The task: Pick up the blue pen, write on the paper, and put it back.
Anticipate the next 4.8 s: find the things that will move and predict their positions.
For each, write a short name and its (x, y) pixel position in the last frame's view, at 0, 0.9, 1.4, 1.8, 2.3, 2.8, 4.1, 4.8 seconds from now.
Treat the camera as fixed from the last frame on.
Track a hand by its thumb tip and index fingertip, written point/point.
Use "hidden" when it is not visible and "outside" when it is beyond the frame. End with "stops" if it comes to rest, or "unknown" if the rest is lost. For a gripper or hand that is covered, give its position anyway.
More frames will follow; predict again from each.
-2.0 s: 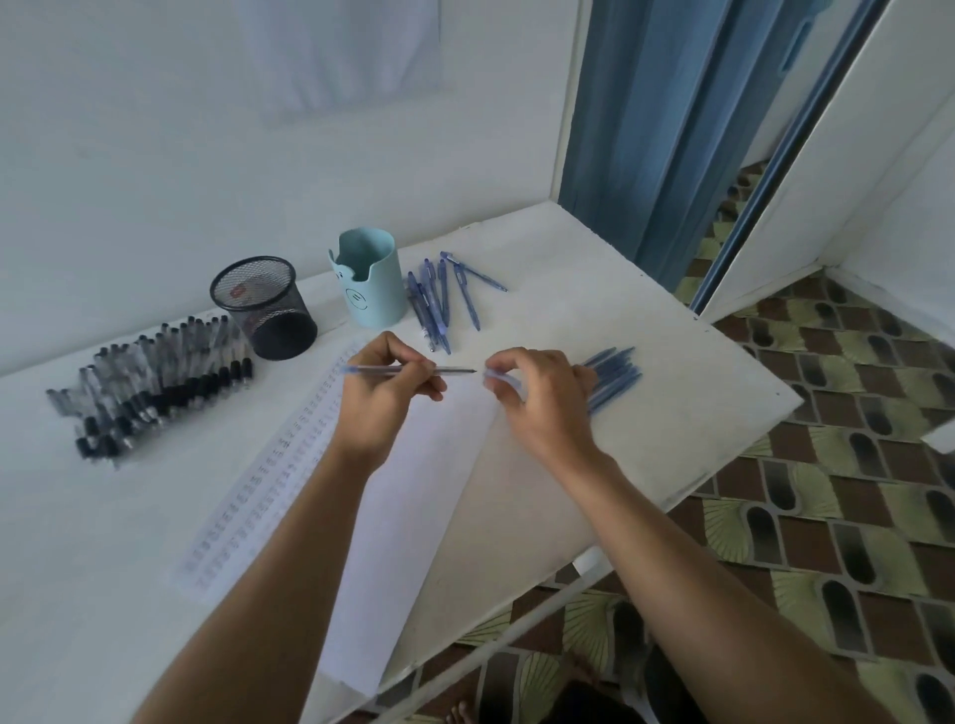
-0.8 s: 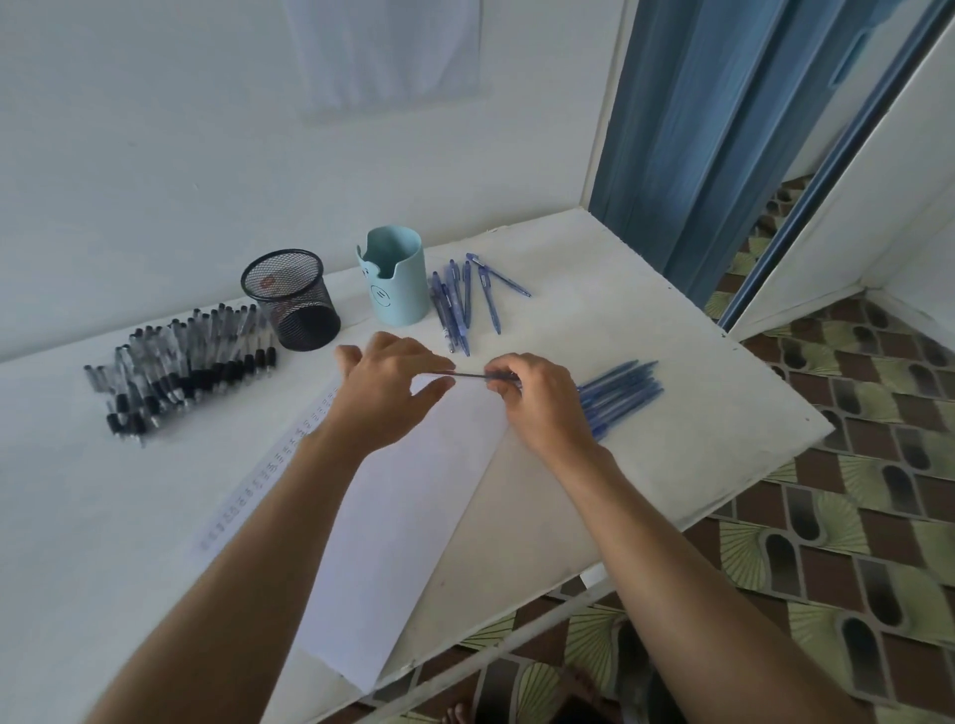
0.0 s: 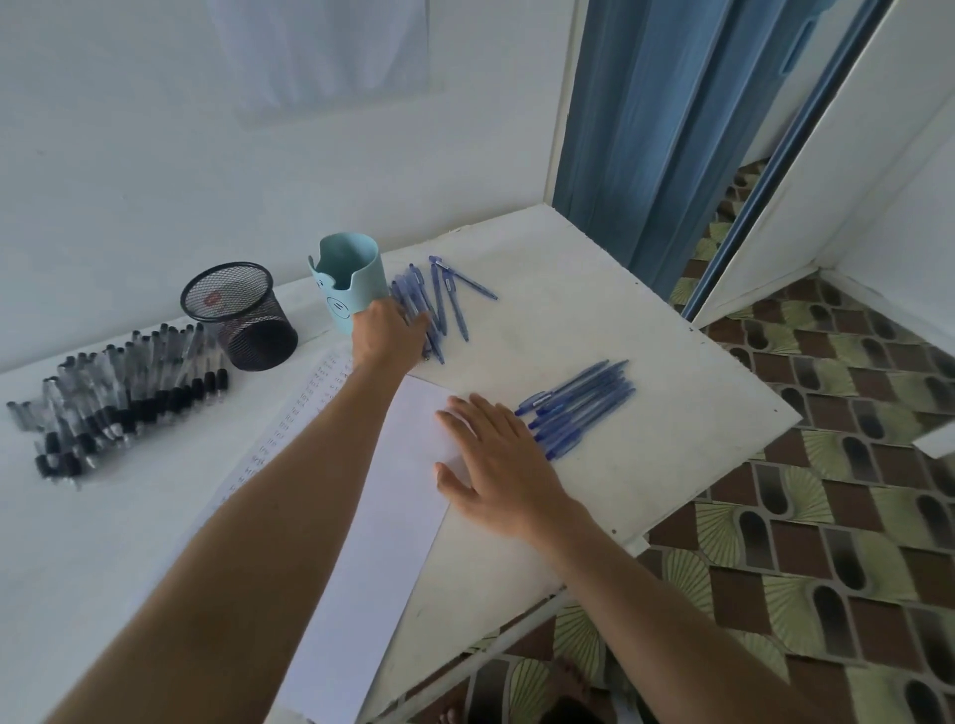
blue retractable pen: hidden (557, 389) (463, 340) (334, 386) (289, 359) (322, 362) (322, 371) (300, 367)
left hand: (423, 311)/(407, 325) (520, 401)/(524, 396) (419, 330)/(425, 333) (293, 332)/(316, 376) (271, 325)/(326, 324) (368, 345)/(365, 363) (345, 391)/(320, 388) (330, 377)/(328, 373)
right hand: (438, 461)/(441, 408) (574, 401)/(593, 361) (553, 393)/(566, 358) (434, 451)/(442, 403) (408, 466)/(424, 402) stops

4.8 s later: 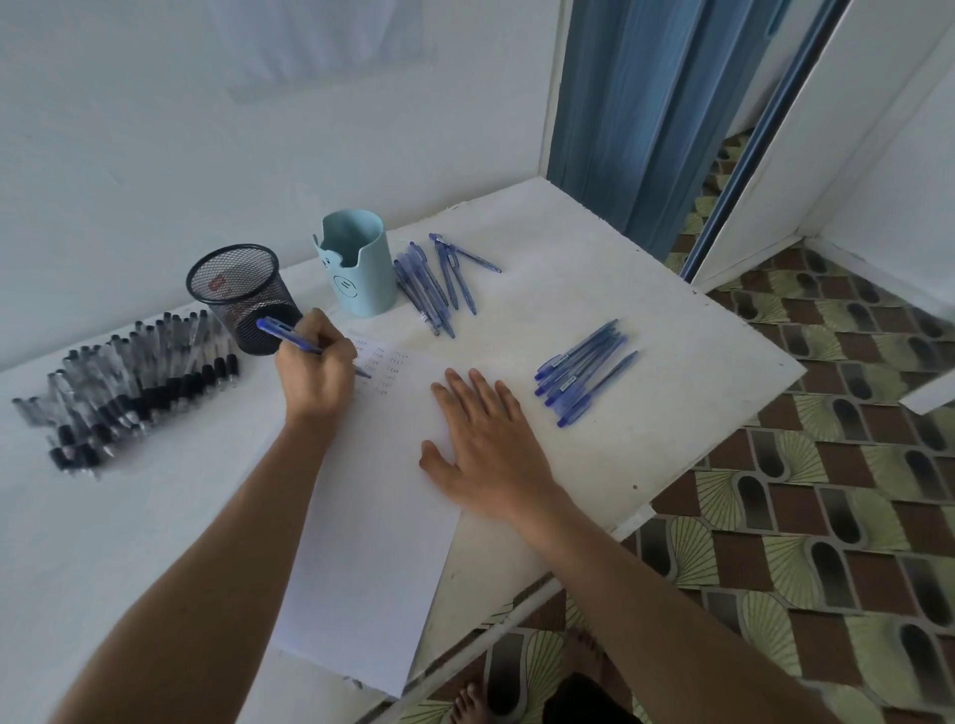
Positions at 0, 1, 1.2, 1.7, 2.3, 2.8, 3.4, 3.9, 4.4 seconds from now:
blue retractable pen: (312, 346) (429, 297) (426, 277) hidden hidden hidden hidden hidden hidden
blue retractable pen: hidden hidden hidden hidden (575, 348) (511, 306) (354, 384) (316, 358) (333, 351)
left hand: (342, 355)/(341, 351) (438, 295)/(429, 283) (443, 281)/(412, 266) (449, 290)/(446, 287) (544, 359)/(537, 359) (458, 309)/(469, 307) (317, 312)/(330, 332) (302, 317)/(319, 284) (387, 340)/(365, 343)
right hand: (427, 440)/(438, 375) (448, 444)/(456, 393) (442, 446)/(456, 387) (461, 432)/(465, 384) (566, 395)/(579, 362) (545, 401)/(555, 355) (459, 436)/(464, 373) (448, 441)/(463, 374) (448, 441)/(463, 375)

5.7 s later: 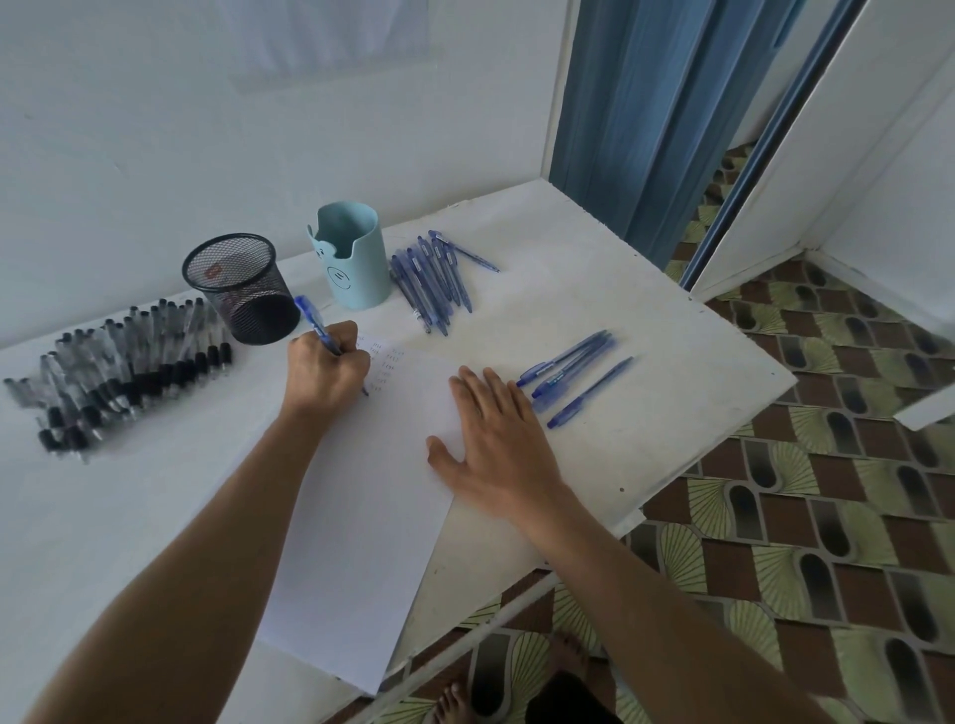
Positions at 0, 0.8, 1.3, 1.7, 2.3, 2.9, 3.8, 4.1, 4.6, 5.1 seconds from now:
blue retractable pen: (331, 345) (312, 341) (375, 336) (414, 304) hidden hidden hidden hidden hidden hidden
blue retractable pen: (560, 358) (560, 358) (560, 358) (560, 358) (560, 358) (566, 351) (377, 313) (289, 352) (322, 355) (334, 352)
left hand: (351, 370)/(342, 367) (348, 362)/(335, 359) (376, 299)/(387, 312) (410, 298)/(420, 309) (436, 267)/(416, 268) (538, 373)/(533, 363) (359, 273)/(369, 277) (224, 297)/(290, 345) (341, 320)/(359, 294) (379, 354)/(365, 361)
right hand: (434, 435)/(457, 370) (433, 435)/(457, 371) (434, 434)/(457, 371) (445, 426)/(459, 361) (582, 377)/(595, 333) (579, 374)/(605, 333) (473, 440)/(470, 399) (453, 452)/(453, 396) stops

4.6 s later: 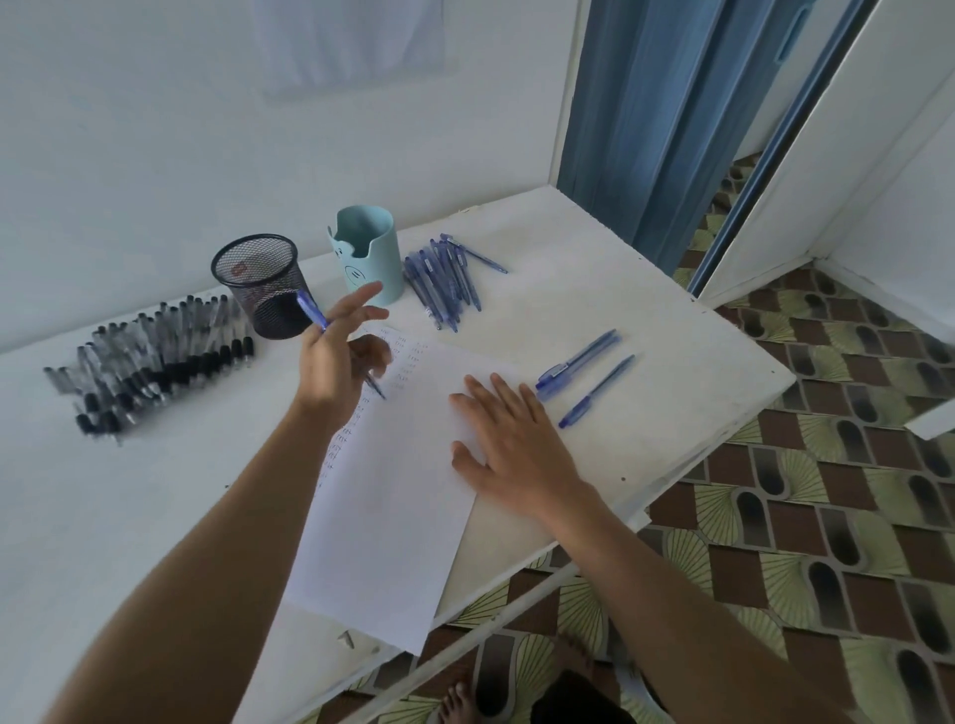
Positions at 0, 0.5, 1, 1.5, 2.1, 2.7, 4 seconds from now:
blue retractable pen: (340, 346) (351, 345) (354, 343) (357, 343) (361, 345) (385, 348) hidden
left hand: (358, 314)/(376, 290) (393, 348)/(379, 355) (372, 370)/(355, 359) (374, 372)/(358, 364) (385, 370)/(369, 363) (394, 313)/(397, 314) (528, 322)/(528, 325)
right hand: (460, 441)/(455, 392) (457, 442)/(457, 392) (458, 441)/(458, 393) (457, 442)/(456, 391) (455, 442)/(456, 393) (456, 436)/(457, 389) (580, 363)/(578, 335)

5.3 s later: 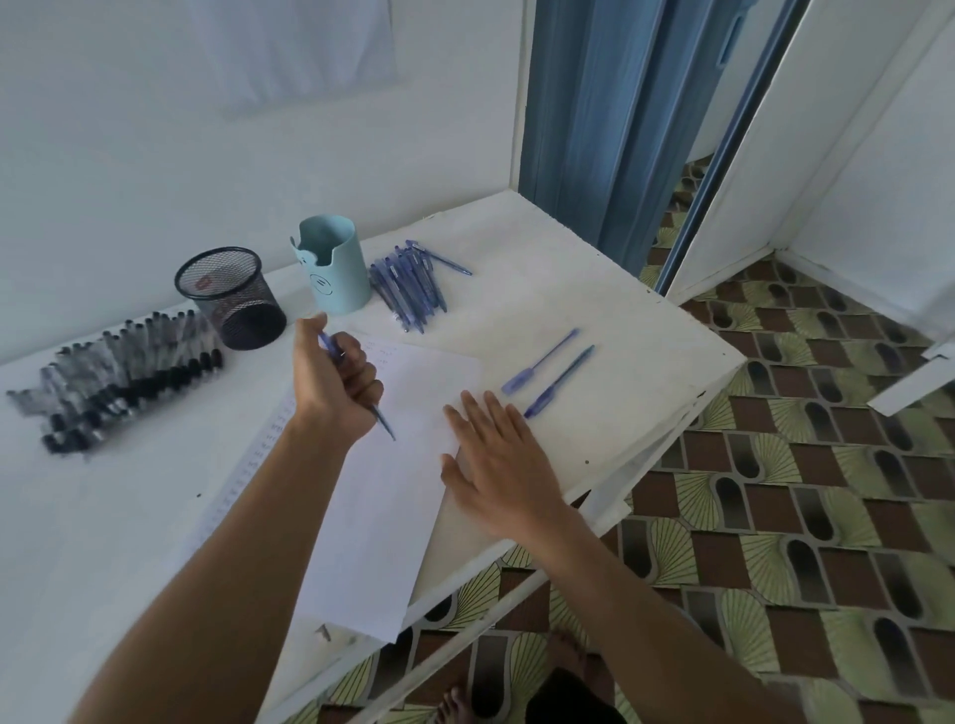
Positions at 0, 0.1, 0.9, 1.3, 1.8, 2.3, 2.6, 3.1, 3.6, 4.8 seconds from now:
blue retractable pen: (358, 385) (354, 394) (324, 362) (314, 360) (319, 359) (324, 360) (330, 362) (324, 360) (357, 357) hidden
left hand: (332, 320)/(342, 361) (323, 343)/(327, 370) (379, 351)/(358, 360) (341, 372)/(326, 379) (336, 379)/(324, 380) (341, 380)/(328, 382) (347, 380)/(331, 383) (351, 345)/(352, 342) (372, 329)/(376, 320) (536, 364)/(514, 361)
right hand: (448, 452)/(449, 401) (447, 456)/(450, 399) (445, 468)/(463, 412) (447, 469)/(463, 415) (447, 470)/(462, 415) (447, 470)/(464, 418) (447, 470)/(464, 418) (448, 470)/(463, 414) (449, 470)/(461, 413) (445, 470)/(467, 419)

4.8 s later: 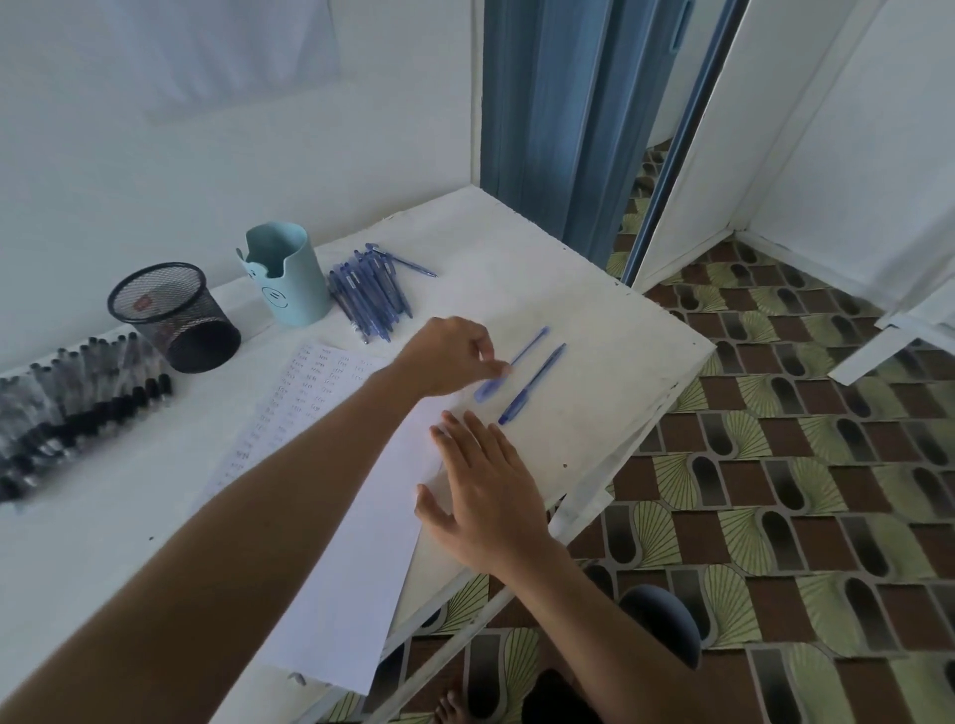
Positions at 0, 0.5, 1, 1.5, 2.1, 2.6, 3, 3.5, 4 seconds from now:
blue capped ballpoint pen: (513, 361) (422, 336) (385, 366) (289, 357) (254, 393) (271, 391) (276, 392) (283, 393) (252, 390)
translucent blue pen cap: (489, 387) (450, 378) (433, 389) (424, 409) stops
left hand: (509, 367)/(486, 365) (443, 352)/(437, 356) (407, 359)/(410, 377) (311, 347)/(317, 365) (304, 396)/(284, 403) (300, 409)/(280, 407) (304, 409)/(287, 409) (312, 409)/(287, 408) (299, 388)/(286, 391)
right hand: (421, 486)/(440, 430) (424, 487)/(442, 431) (420, 402)/(436, 377) (436, 410)/(442, 418) (398, 431)/(400, 395) (371, 480)/(382, 414) (370, 480)/(380, 413) (369, 482)/(379, 414) (376, 467)/(379, 425)

